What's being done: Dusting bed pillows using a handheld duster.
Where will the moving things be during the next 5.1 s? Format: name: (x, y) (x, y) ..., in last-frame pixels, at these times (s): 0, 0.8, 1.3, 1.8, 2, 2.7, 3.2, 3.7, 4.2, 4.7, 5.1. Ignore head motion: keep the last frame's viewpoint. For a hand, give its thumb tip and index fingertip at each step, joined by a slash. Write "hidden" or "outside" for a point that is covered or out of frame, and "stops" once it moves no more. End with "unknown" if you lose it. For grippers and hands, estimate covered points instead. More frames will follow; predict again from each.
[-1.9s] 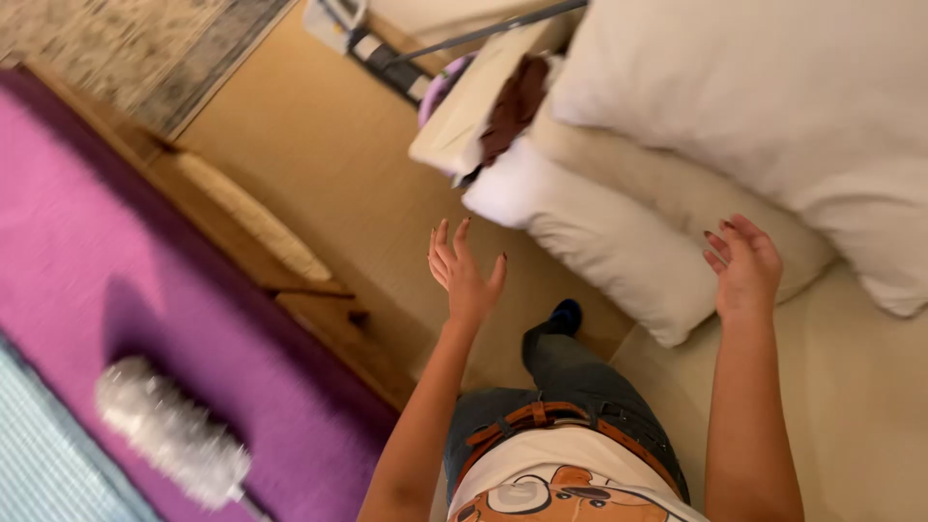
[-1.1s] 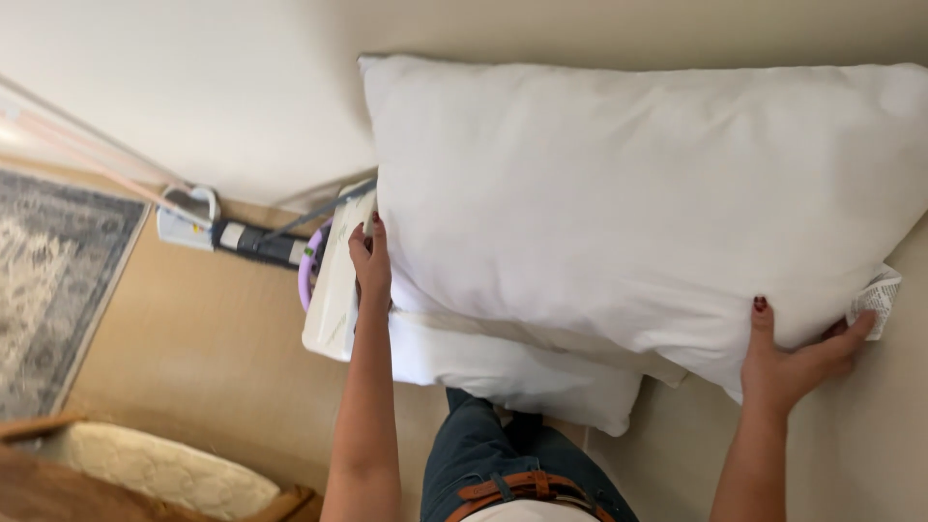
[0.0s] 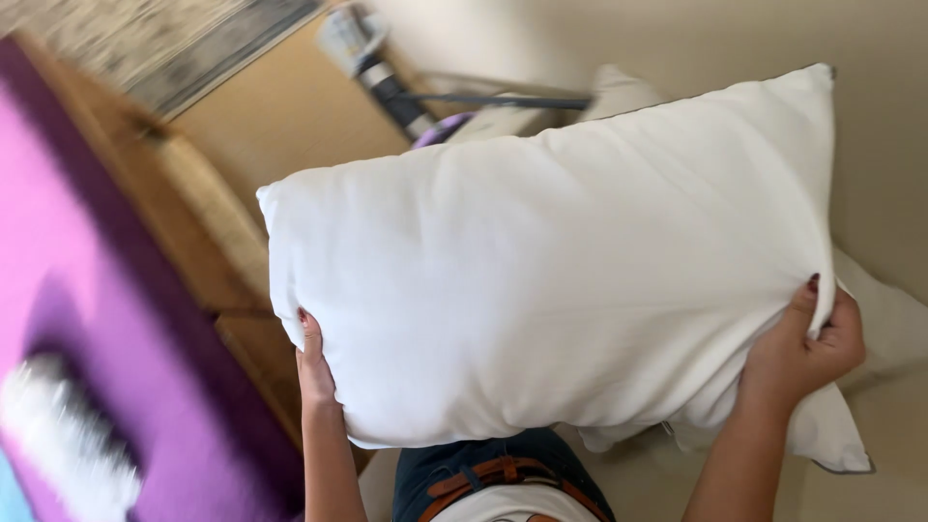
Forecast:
white pillow: (558, 276) (198, 521) outside outside outside stops
cream pillow: (863, 312) (863, 312) (863, 312) (863, 312) (863, 312) (863, 312) (863, 312) (647, 375) (633, 369) (213, 385) outside
left hand: (305, 311)/(320, 307) outside outside outside outside (288, 419)/(245, 385) (447, 356)/(446, 325) (517, 304)/(497, 277) (507, 284)/(500, 289) (291, 335)/(295, 351) (71, 443)/(99, 461)
right hand: (811, 290)/(801, 284) (344, 324)/(345, 318) (74, 371)/(66, 367) (129, 455)/(85, 434) (136, 442)/(95, 418) (323, 374)/(326, 340) (510, 350)/(521, 335) (705, 483)/(746, 520) outside unknown

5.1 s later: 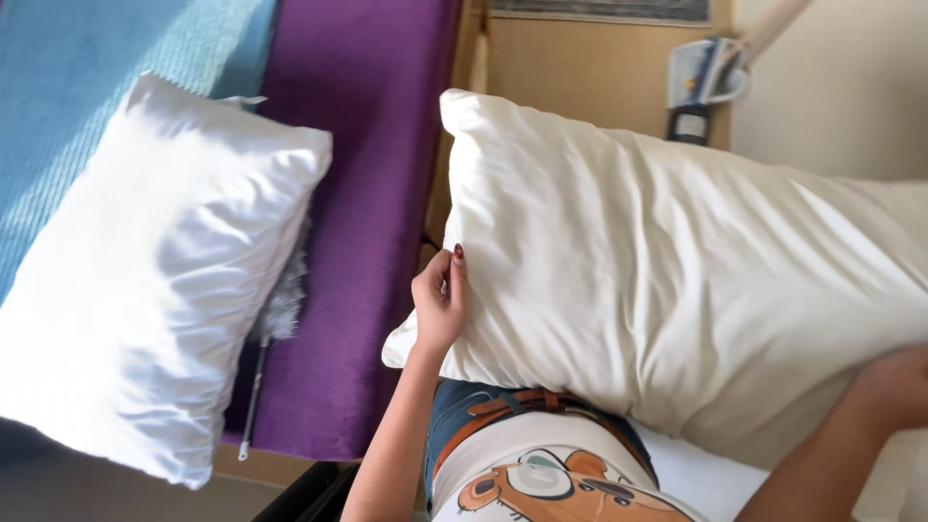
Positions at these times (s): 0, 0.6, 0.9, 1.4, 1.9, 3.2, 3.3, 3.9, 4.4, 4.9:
cream pillow: (674, 283) (420, 105) (360, 2) (344, 23) (333, 4) stops
fluffy white handheld duster: (286, 297) (286, 297) (286, 297) (286, 297) (301, 312) (431, 194) (441, 160) (347, 76) (266, 84) outside
left hand: (460, 254)/(460, 286) (263, 167)/(280, 198) (175, 64)/(196, 94) (271, 235)/(248, 235) (300, 371)/(258, 372) (449, 285)/(452, 302) (466, 252)/(471, 269) (455, 154)/(466, 147) (310, 162)/(304, 150) (381, 99)/(397, 137)

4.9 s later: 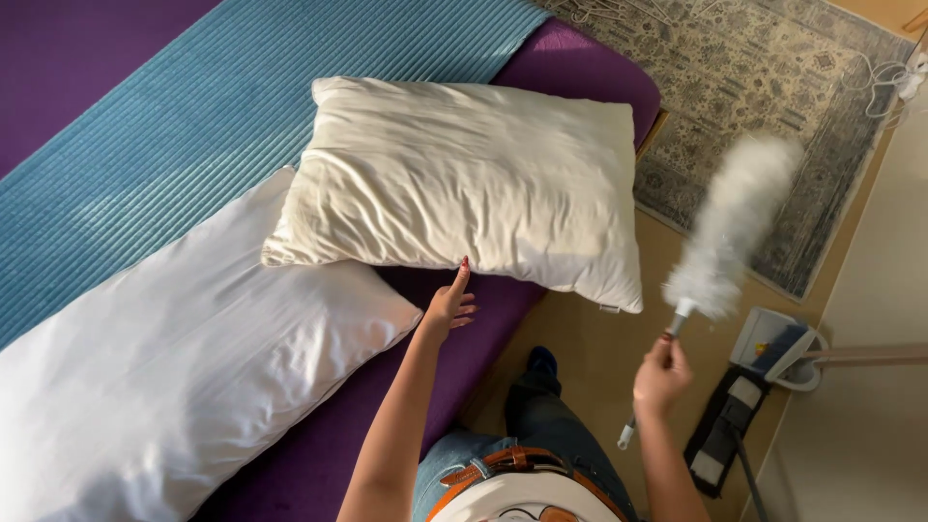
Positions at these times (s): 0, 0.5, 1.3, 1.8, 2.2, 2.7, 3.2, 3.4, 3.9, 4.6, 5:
cream pillow: (464, 181) (480, 194) (488, 214) (485, 215) (480, 218) (485, 214) (468, 231) (475, 228) (482, 227) (503, 227) (497, 233)
fluffy white handheld duster: (725, 244) (690, 213) (715, 195) (669, 204) (604, 190) (715, 230) (535, 275) (650, 204) (529, 266) (709, 205) (680, 201)
left hand: (465, 268)/(461, 287) (482, 271)/(482, 283) (471, 319)/(469, 319) (472, 319)/(471, 320) (468, 319)/(471, 325) (469, 315)/(475, 318) (494, 335)/(497, 349) (500, 328)/(501, 343) (499, 334)/(497, 341) (604, 296)/(603, 301) (402, 250)/(414, 248)
right hand: (671, 340)/(669, 335) (700, 308)/(692, 305) (710, 262)/(700, 270) (692, 293)/(683, 295) (664, 307)/(658, 310) (703, 306)/(692, 312) (646, 316)/(646, 318) (678, 298)/(673, 310) (634, 307)/(630, 306) (691, 306)/(700, 302) (661, 303)/(661, 314)

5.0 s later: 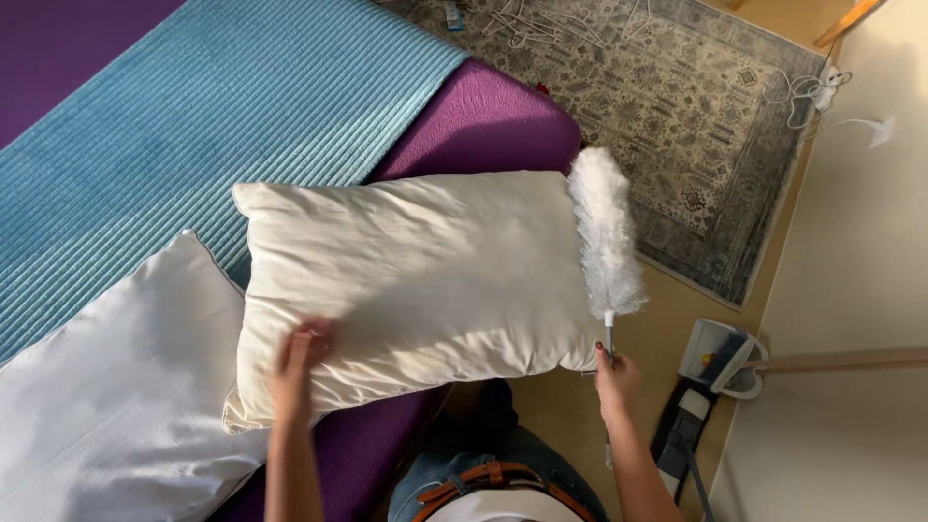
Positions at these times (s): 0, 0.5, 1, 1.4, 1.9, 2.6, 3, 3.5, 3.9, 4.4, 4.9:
cream pillow: (420, 287) (411, 283) (419, 279) (431, 295) (428, 286) (456, 289) (440, 290) (440, 290) (440, 290) (460, 291) (420, 312)
fluffy white handheld duster: (609, 244) (630, 279) (646, 127) (515, 134) (379, 304) (388, 317) (406, 420) (518, 510) (461, 310) (323, 380) (526, 219)
left hand: (300, 331)/(318, 323) (263, 336)/(263, 357) (314, 393)/(319, 392) (336, 406)/(334, 416) (338, 410)/(346, 419) (379, 478)/(383, 464) (403, 519)/(406, 499) outside/(430, 511) (363, 494)/(354, 488) (381, 410)/(355, 416) (373, 410)/(338, 422)
right hand: (597, 347)/(599, 356) (568, 321)/(578, 325) (562, 228)/(580, 229) (534, 251)/(535, 260) (505, 377)/(493, 355) (508, 398)/(496, 376) (547, 431)/(527, 417) (582, 464)/(562, 458) (604, 373)/(590, 347) (491, 419)/(462, 389) (544, 327)/(540, 297)

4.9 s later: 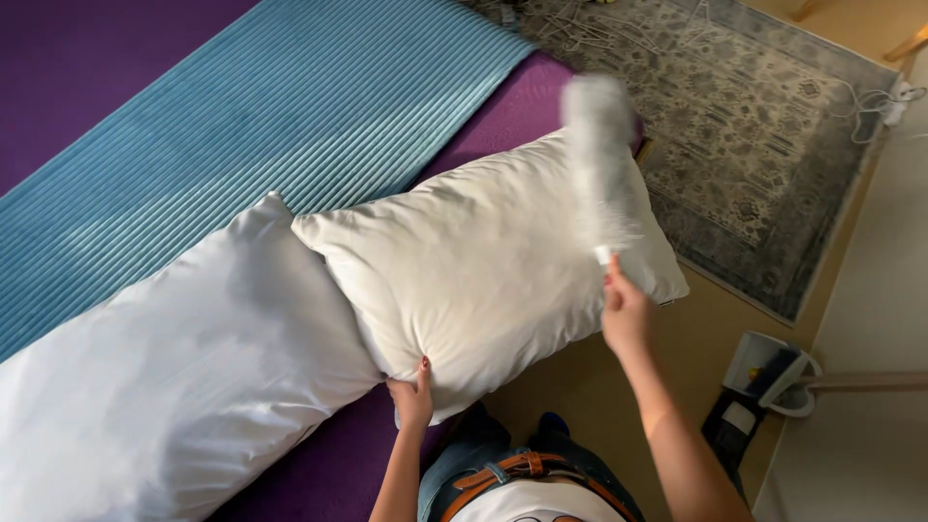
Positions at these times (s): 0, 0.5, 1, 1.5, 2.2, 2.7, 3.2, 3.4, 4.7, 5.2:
cream pillow: (486, 268) (503, 260) (496, 249) (504, 261) (495, 254) (491, 256) (515, 258) (502, 273) (494, 262) (494, 262)
fluffy white handheld duster: (602, 181) (523, 263) (401, 303) (724, 279) (626, 238) (720, 233) (502, 289) (712, 225) (690, 313) (661, 315)
left hand: (427, 363)/(391, 373) (438, 362)/(400, 368) (406, 360)/(414, 356) (402, 356)/(432, 350) (396, 386)/(422, 361) (400, 411)/(413, 404) (461, 345)/(410, 338) (453, 322)/(397, 332) (465, 261)/(422, 238) (466, 261)/(424, 239)
right hand: (609, 287)/(608, 258) (620, 367)/(608, 342) (533, 397)/(515, 375) (678, 389)/(686, 371) (636, 372)/(639, 347) (721, 301)/(718, 280) (631, 349)/(609, 325) (717, 313)/(719, 290) (657, 410)/(670, 388) (639, 413)/(641, 402)

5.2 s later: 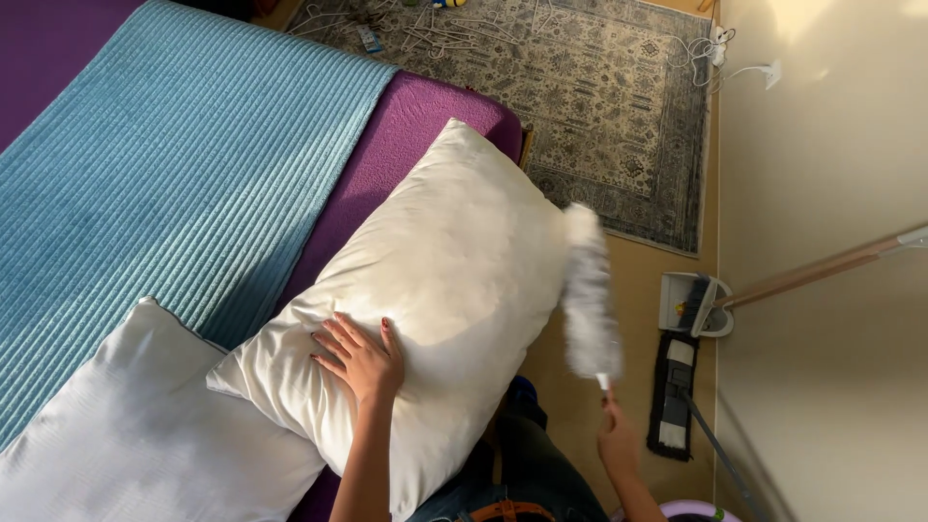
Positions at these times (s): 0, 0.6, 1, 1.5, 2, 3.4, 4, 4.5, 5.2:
cream pillow: (413, 312) (413, 312) (413, 312) (413, 312) (413, 312) (434, 295) (441, 299) (430, 304) (431, 298)
fluffy white handheld duster: (590, 307) (503, 281) (555, 214) (574, 169) (505, 174) (409, 337) (433, 381) (418, 446) (465, 413)
left hand: (386, 325)/(334, 316) (385, 328)/(335, 318) (394, 334)/(348, 325) (457, 297)/(419, 279) (461, 301)/(428, 284) (426, 487)/(415, 498) outside/(444, 510) outside/(439, 513) outside/(424, 493)
right hand: (601, 409)/(599, 396) (591, 366)/(581, 351) (609, 313)/(603, 294) (622, 230)/(609, 215) (596, 215)/(577, 194) (563, 389)/(541, 365) (583, 436)/(578, 427) (574, 460)/(569, 451) (590, 447)/(582, 439)

